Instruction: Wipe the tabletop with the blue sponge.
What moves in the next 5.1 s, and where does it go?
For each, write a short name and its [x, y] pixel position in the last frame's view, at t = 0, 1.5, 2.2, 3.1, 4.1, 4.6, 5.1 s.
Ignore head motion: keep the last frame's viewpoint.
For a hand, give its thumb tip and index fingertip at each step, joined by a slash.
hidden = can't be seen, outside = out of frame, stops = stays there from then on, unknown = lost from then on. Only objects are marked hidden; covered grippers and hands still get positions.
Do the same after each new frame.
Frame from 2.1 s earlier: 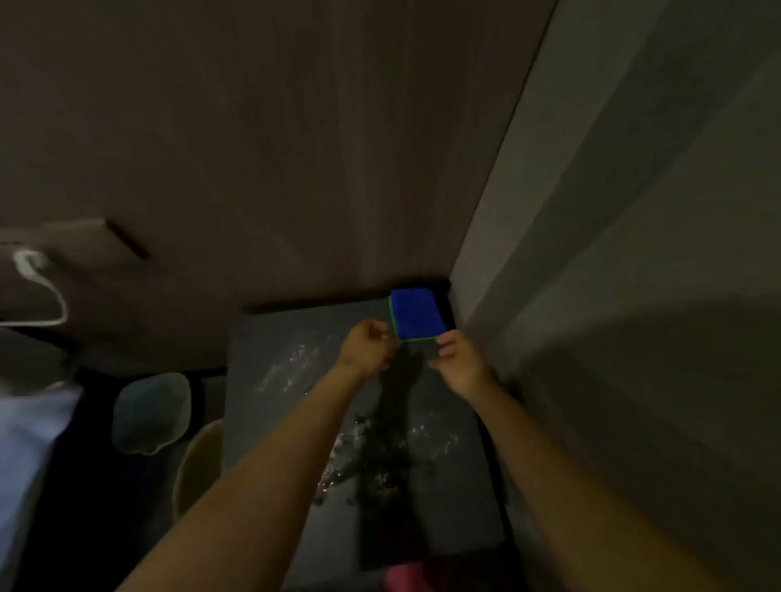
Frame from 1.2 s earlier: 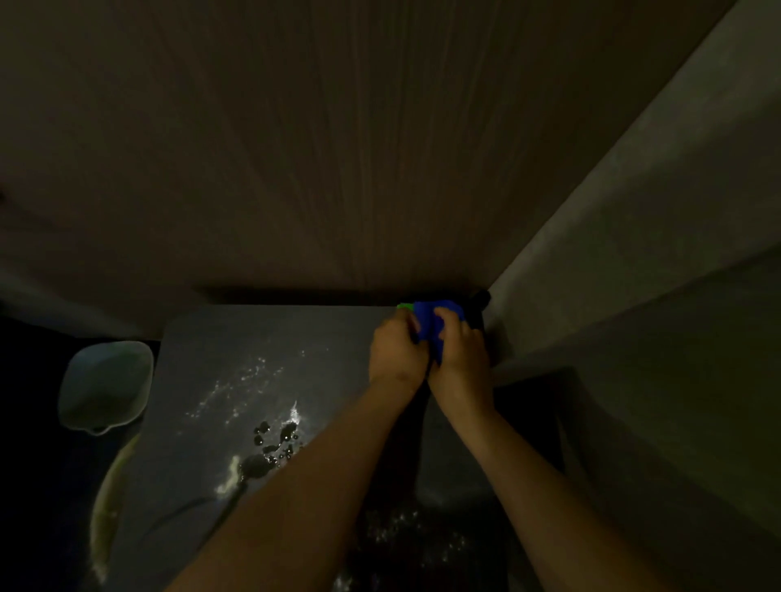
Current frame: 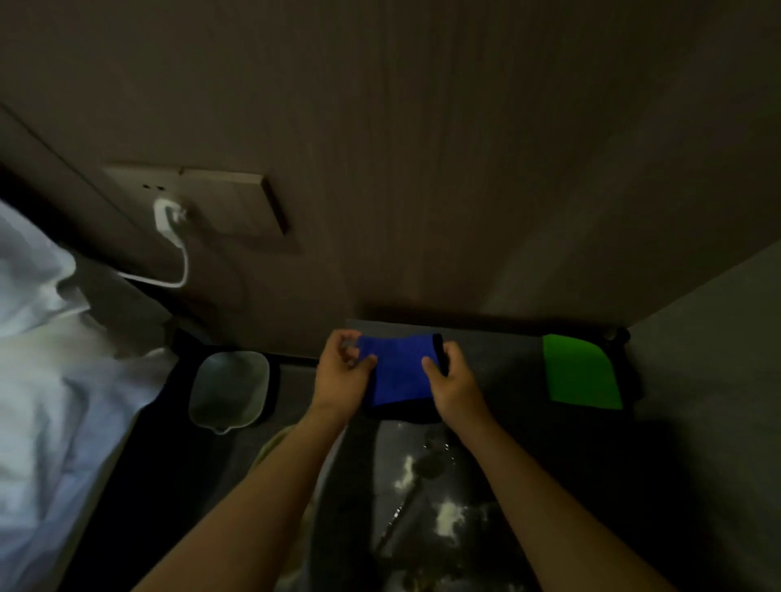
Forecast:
blue sponge cloth: [402, 369] [370, 377] [403, 391] [456, 377] [510, 339] [522, 412] [591, 433]
left hand: [372, 354]/[364, 337] [362, 412]/[363, 371] [391, 431]/[395, 388] [449, 411]/[447, 368] [507, 369]/[499, 333] [516, 452]/[509, 404] [593, 475]/[583, 422]
right hand: [424, 353]/[425, 349] [350, 428]/[360, 380] [373, 450]/[389, 400] [424, 433]/[439, 379] [486, 388]/[497, 343] [487, 472]/[499, 417] [565, 480]/[573, 430]

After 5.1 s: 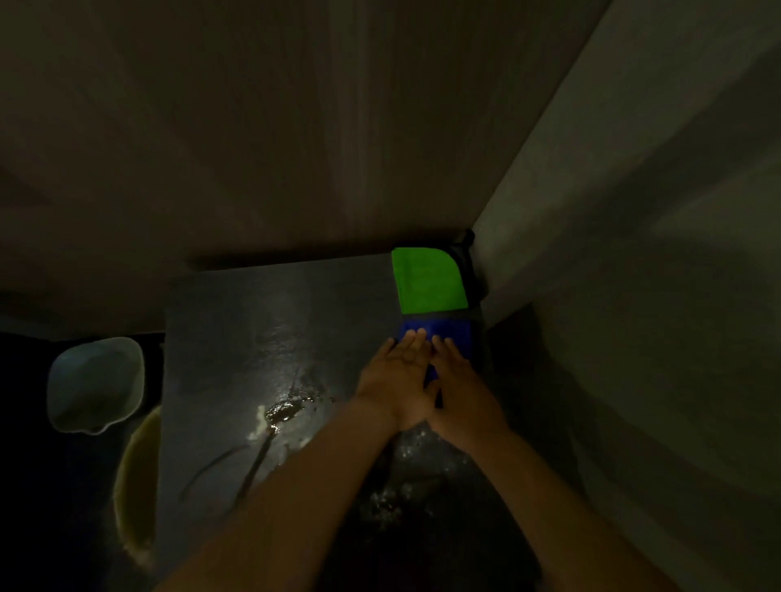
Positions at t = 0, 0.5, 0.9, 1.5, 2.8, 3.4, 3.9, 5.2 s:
blue sponge cloth: [436, 336] [419, 326] [466, 322] [434, 357] [485, 416] [459, 443] [429, 481] [473, 535]
left hand: [438, 375]/[432, 328] [418, 365]/[413, 323] [465, 361]/[461, 319] [421, 397]/[422, 354] [469, 461]/[476, 414] [444, 489]/[455, 441] [415, 540]/[419, 481] outside/[467, 531]
right hand: [419, 386]/[425, 338] [401, 377]/[408, 329] [442, 369]/[455, 322] [405, 407]/[423, 352] [466, 464]/[477, 411] [448, 496]/[454, 436] [410, 540]/[417, 477] outside/[470, 529]

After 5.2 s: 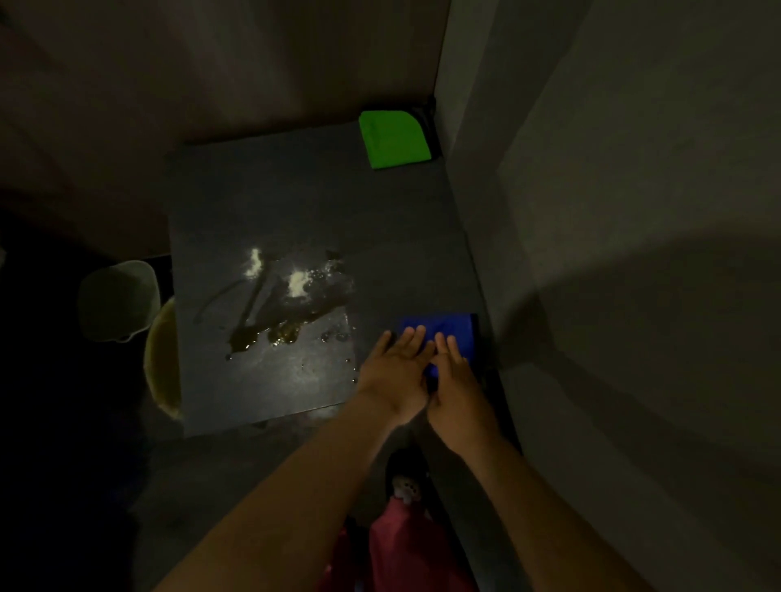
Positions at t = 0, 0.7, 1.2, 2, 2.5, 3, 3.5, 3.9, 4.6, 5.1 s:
blue sponge cloth: [441, 333] [323, 355] [352, 345] [321, 337] [252, 369] [239, 368] [238, 361] [336, 318] [377, 272] [370, 250]
left hand: [432, 372]/[436, 332] [312, 403]/[315, 356] [351, 392]/[351, 343] [323, 385]/[316, 341] [243, 422]/[244, 374] [229, 412]/[231, 367] [232, 409]/[231, 363] [333, 360]/[327, 317] [370, 306]/[367, 268] [367, 288]/[363, 252]
right hand: [427, 382]/[439, 331] [309, 410]/[313, 357] [338, 393]/[347, 344] [305, 394]/[315, 340] [231, 426]/[241, 373] [230, 418]/[237, 369] [235, 413]/[233, 367] [317, 369]/[333, 318] [361, 319]/[371, 274] [353, 299]/[364, 251]

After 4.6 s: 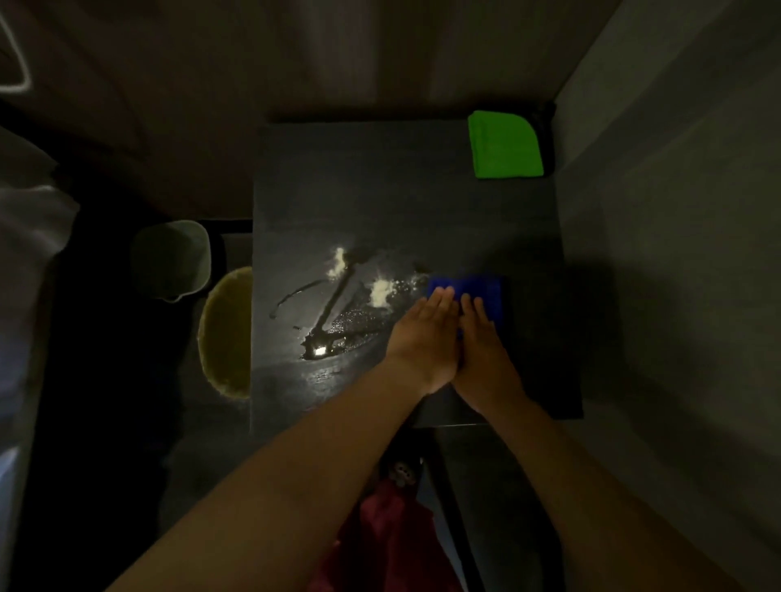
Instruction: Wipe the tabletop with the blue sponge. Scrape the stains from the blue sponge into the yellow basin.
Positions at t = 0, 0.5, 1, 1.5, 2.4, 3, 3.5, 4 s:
blue sponge cloth: [467, 294] [464, 270] [397, 279] [426, 278] [344, 253] [317, 264] [308, 263] [306, 267]
yellow basin: [228, 332] [228, 332] [228, 332] [228, 332] [228, 332] [228, 332] [228, 332] [250, 332]
left hand: [458, 332]/[457, 288] [456, 312]/[455, 269] [394, 323]/[390, 275] [410, 321]/[418, 275] [326, 290]/[332, 248] [234, 276]/[242, 259] [211, 335]/[216, 331] [256, 377]/[272, 376]
right hand: [440, 340]/[457, 294] [435, 318]/[455, 268] [378, 329]/[397, 276] [403, 319]/[428, 273] [315, 301]/[339, 250] [280, 295]/[317, 256] [259, 296]/[291, 260] [268, 294]/[301, 263]

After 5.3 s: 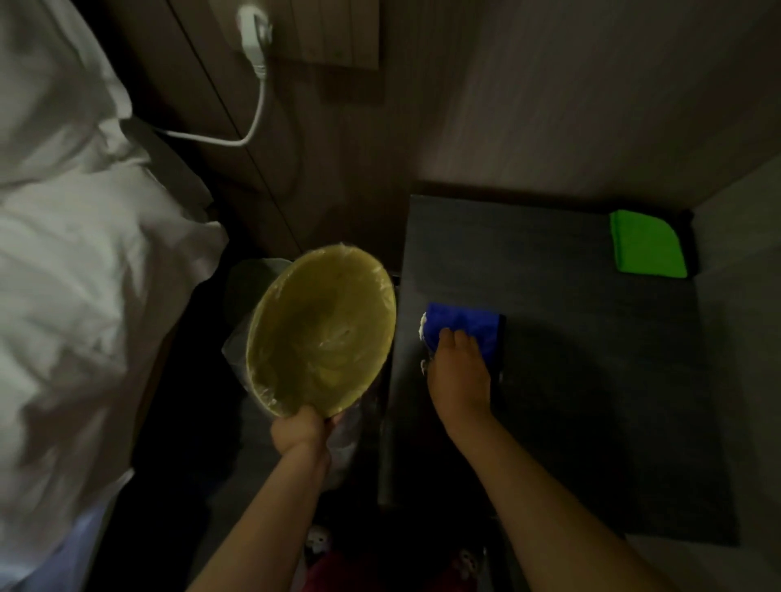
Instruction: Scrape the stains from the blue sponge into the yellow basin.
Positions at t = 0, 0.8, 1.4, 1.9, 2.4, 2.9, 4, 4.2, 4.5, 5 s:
blue sponge cloth: [463, 331] [377, 316] [335, 322] [369, 334] [571, 338] [541, 386] [350, 357] [415, 349] [578, 347] [456, 346]
yellow basin: [321, 331] [322, 335] [316, 326] [316, 345] [314, 353] [314, 356] [312, 366] stops
left hand: [317, 411]/[307, 397] [309, 403]/[306, 409] [305, 400]/[305, 396] [315, 425]/[305, 418] [314, 435]/[300, 427] [313, 433]/[298, 425] [306, 445]/[300, 438] [304, 445]/[298, 436] [311, 444]/[300, 437] [314, 439]/[303, 439]
right hand: [426, 359]/[440, 332] [368, 327]/[364, 318] [357, 308]/[353, 288] [389, 322]/[378, 296] [592, 340]/[588, 311] [514, 409]/[523, 374] [362, 349]/[356, 335] [438, 353]/[430, 332] [576, 368]/[584, 336] [442, 359]/[447, 335]

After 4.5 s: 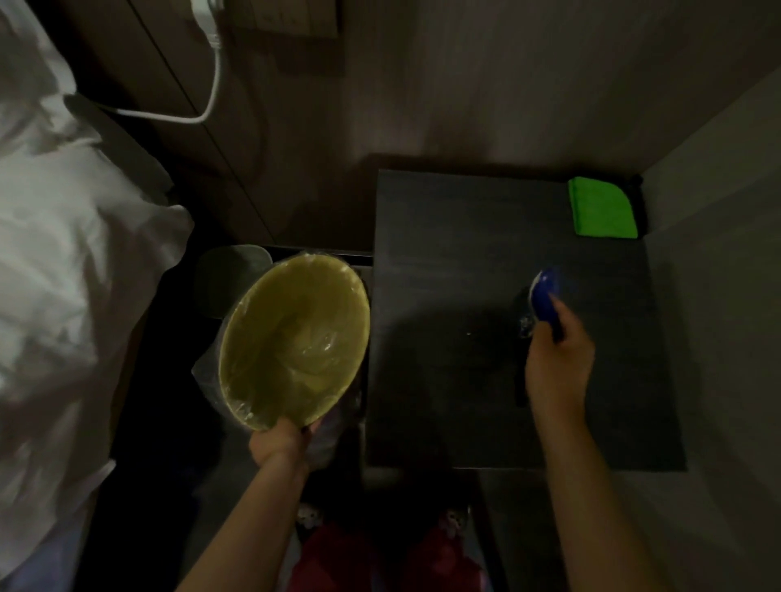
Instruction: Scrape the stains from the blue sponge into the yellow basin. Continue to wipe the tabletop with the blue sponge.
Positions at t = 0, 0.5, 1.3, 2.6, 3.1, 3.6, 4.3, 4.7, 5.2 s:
blue sponge cloth: [542, 305] [430, 315] [301, 315] [321, 328] [314, 334] [310, 345] [408, 268] [439, 323] [454, 287]
yellow basin: [294, 342] [298, 344] [295, 342] hidden [314, 365] stops
right hand: [541, 324]/[547, 295] [418, 327]/[421, 305] [310, 315]/[305, 291] [328, 319]/[326, 299] [319, 331]/[315, 312] [314, 344]/[311, 324] [433, 283]/[425, 282] [424, 376]/[421, 361] [452, 315]/[451, 275]

